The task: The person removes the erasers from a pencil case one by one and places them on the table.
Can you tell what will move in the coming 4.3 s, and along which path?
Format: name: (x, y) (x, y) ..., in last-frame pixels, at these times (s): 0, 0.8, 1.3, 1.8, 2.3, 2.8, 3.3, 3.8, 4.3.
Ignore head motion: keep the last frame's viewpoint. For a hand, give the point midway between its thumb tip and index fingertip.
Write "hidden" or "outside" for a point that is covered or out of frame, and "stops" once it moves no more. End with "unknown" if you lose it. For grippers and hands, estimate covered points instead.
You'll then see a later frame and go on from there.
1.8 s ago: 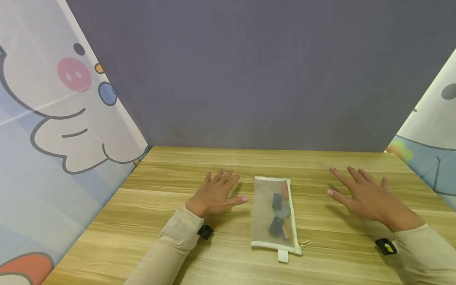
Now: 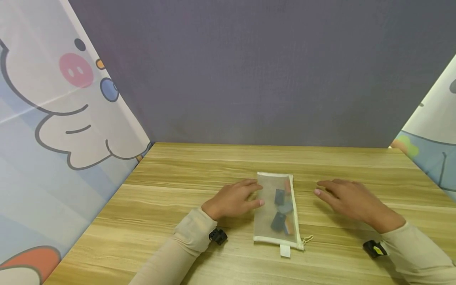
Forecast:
left hand: (265, 197) (269, 203) (271, 207) (275, 215) (277, 217) unknown
right hand: (320, 191) (309, 199) (301, 207) (297, 214) (295, 215) (294, 215) (294, 228) (304, 241) (308, 252)

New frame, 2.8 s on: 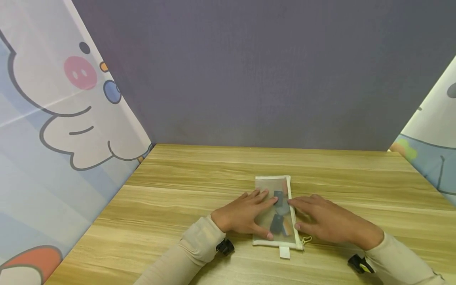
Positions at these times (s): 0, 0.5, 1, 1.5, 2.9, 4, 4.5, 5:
right hand: (293, 216) (293, 230) (303, 243) (307, 253) (299, 246) (296, 241) (296, 239) (297, 235)

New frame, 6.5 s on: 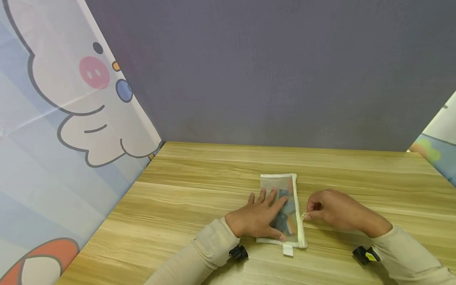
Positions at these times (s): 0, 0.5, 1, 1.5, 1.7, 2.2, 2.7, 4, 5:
right hand: (309, 221) (310, 215) (311, 213) (311, 212) (310, 211) (308, 209) (309, 202) (307, 198) (308, 195)

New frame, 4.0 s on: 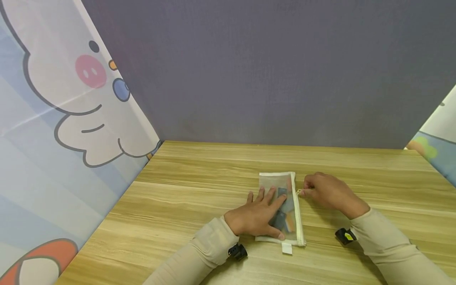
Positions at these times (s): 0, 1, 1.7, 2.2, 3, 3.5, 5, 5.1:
right hand: (306, 197) (307, 194) (305, 191) (304, 189) (307, 181) (308, 181) (311, 196) (310, 197)

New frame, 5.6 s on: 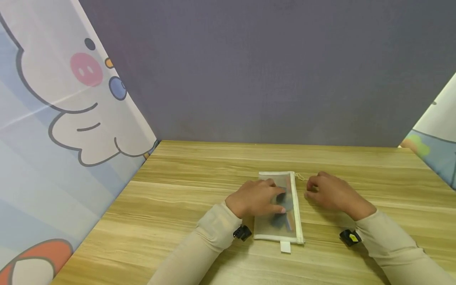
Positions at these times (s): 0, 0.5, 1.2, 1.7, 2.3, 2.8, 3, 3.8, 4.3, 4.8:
left hand: (289, 204) (296, 202) (298, 203) (302, 207) (307, 210) (302, 202) (298, 196) (284, 194) (280, 192) (281, 198)
right hand: (309, 198) (304, 203) (303, 202) (302, 201) (302, 203) (300, 203) (300, 203) (298, 200) (296, 204) (297, 204)

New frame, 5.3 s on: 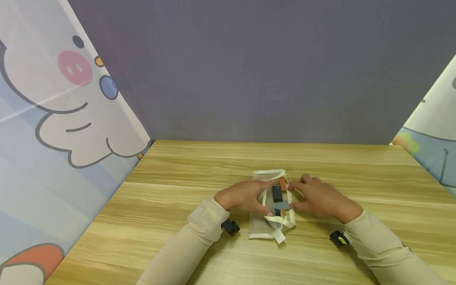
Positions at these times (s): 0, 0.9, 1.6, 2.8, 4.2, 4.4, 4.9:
right hand: (291, 202) (292, 200) (290, 200) (285, 192) (281, 195) stops

